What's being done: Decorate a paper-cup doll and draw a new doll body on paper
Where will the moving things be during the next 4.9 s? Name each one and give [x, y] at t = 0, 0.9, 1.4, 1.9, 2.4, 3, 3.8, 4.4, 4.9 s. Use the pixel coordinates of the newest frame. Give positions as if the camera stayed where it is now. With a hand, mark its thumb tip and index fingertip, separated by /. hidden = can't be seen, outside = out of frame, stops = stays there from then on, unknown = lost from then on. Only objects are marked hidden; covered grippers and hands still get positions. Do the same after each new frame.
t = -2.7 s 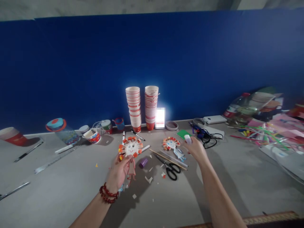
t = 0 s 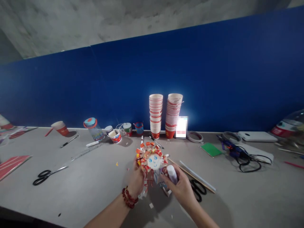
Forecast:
paper doll with red dress: [146, 158] [151, 156] [151, 157] [156, 163] [161, 170] [161, 170] [159, 166] [160, 170] [130, 164]
paper doll with blue outfit: [155, 166] [158, 170] [156, 177] [179, 159] [177, 163] [173, 167] [168, 169] [170, 167] [144, 166]
glue stick: [172, 174] [170, 174] [170, 173] [192, 165] [184, 168] [179, 170] [178, 169] [180, 169] [152, 158]
right hand: [161, 174]/[165, 174] [160, 172]/[164, 174] [160, 173]/[166, 177] [179, 159]/[183, 162] [173, 165]/[177, 168] [169, 168]/[174, 172] [167, 168]/[169, 163] [168, 168]/[173, 165] [146, 160]/[148, 159]

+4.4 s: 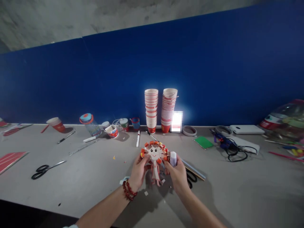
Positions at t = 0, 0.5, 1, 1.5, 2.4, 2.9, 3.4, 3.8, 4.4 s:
paper doll with red dress: [154, 161] [126, 157] [119, 157] [111, 156] stops
paper doll with blue outfit: [163, 157] [139, 157] [130, 159] [133, 152] stops
glue stick: [173, 160] [148, 151] [139, 163] [148, 159] [140, 140] [141, 141] [152, 151] [179, 162] [176, 167]
white marker with black band: hidden hidden [143, 151] [153, 150] [158, 142] stops
left hand: [150, 154]/[150, 153] [124, 151]/[125, 151] unknown
right hand: [162, 159]/[167, 157] [142, 153]/[144, 152] [143, 168]/[137, 161] [151, 163]/[147, 161] [142, 144]/[138, 139] [142, 144]/[140, 140] [151, 153]/[149, 148] [171, 162]/[173, 163] [170, 167]/[172, 169]

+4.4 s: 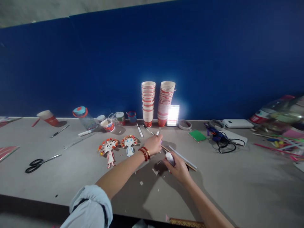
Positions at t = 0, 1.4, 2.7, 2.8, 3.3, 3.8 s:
glue stick: [170, 159] [161, 171] [190, 137] stops
purple glue stick cap: hidden [158, 167] [193, 133] stops
black-handled scissors: [178, 166] [178, 166] [179, 153] [179, 154] [183, 157] [187, 156]
thin wooden stick: [181, 160] [181, 160] [174, 147] [174, 148] [181, 146] [181, 146]
translucent hot glue rod: [183, 157] [183, 157] [185, 151] [186, 150] [189, 145] [189, 145]
small paper scraps: [157, 172] hidden [168, 167] [167, 170] hidden hidden
left hand: [165, 143]/[163, 139] [158, 171]/[160, 159] [167, 204]/[164, 169] [169, 184]/[165, 158] [157, 179]/[157, 160] [149, 204]/[156, 184]
right hand: [164, 160]/[166, 161] [160, 175]/[156, 170] [183, 166]/[176, 156] [183, 165]/[177, 154] [160, 198]/[158, 166] [164, 172]/[167, 153]

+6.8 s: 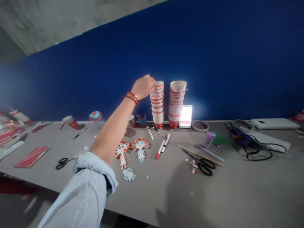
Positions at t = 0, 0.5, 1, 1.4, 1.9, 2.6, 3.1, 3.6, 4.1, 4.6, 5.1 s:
blue paper doll body cutout: [129, 175] [129, 175] [129, 175] [129, 175] [129, 175] [129, 175] [129, 175] [129, 175] [129, 175] [129, 175] [124, 164]
red paper cup with gold print: [157, 86] [149, 78] [167, 158] [165, 157] [164, 155] [164, 157] [117, 134] [114, 140] [133, 158] [158, 174] [158, 174]
small pink and blue sticker: hidden hidden [167, 167] [167, 160] [172, 160] [175, 161] [142, 174] [128, 171] [152, 166] [175, 165] [177, 166]
left hand: [156, 85]/[154, 89] [135, 79]/[137, 82] [158, 147]/[158, 150] [158, 149]/[158, 152] [155, 150]/[156, 152] [156, 151]/[157, 154] [104, 136]/[106, 135] [98, 141]/[101, 140] [127, 161]/[124, 158] [131, 168]/[137, 162] [129, 161]/[129, 163]

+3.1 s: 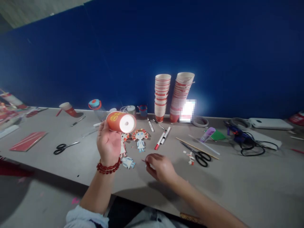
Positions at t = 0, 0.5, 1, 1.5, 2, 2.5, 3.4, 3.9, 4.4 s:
blue paper doll body cutout: [128, 163] [128, 163] [128, 163] [128, 163] [128, 150] [140, 125] stops
red paper cup with gold print: [121, 122] [118, 127] [136, 146] [158, 163] [158, 163] [158, 163] [160, 165] [158, 162] [160, 164]
small pink and blue sticker: [144, 161] [130, 159] [155, 155] [177, 155] [178, 156] [183, 154] [233, 173] [264, 185] [268, 188]
left hand: [108, 123]/[109, 121] [102, 127]/[104, 127] [129, 148]/[127, 146] [132, 156]/[138, 151] [130, 149]/[129, 151] [144, 122]/[145, 119] [164, 181]/[162, 148] [158, 161]/[157, 145] [154, 147]/[160, 148]
right hand: [149, 164]/[146, 165] [131, 165]/[132, 165] [159, 156]/[157, 157] [179, 156]/[177, 158] [180, 156]/[178, 158] [184, 155]/[181, 156] unknown

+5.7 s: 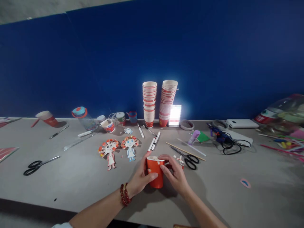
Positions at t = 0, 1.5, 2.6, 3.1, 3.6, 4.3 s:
red paper cup with gold print: [155, 172] [162, 159] stops
cut-open paper cup: [108, 125] [108, 125] [157, 207] [163, 201] [151, 206] [149, 190]
left hand: [157, 174]/[152, 151] [121, 132]/[121, 126] [144, 210]/[145, 217] outside/[145, 198] unknown
right hand: [162, 165]/[158, 160] [159, 165]/[166, 148] [155, 189]/[156, 194] [160, 186]/[156, 189] [156, 184]/[149, 182] [161, 178]/[156, 175]

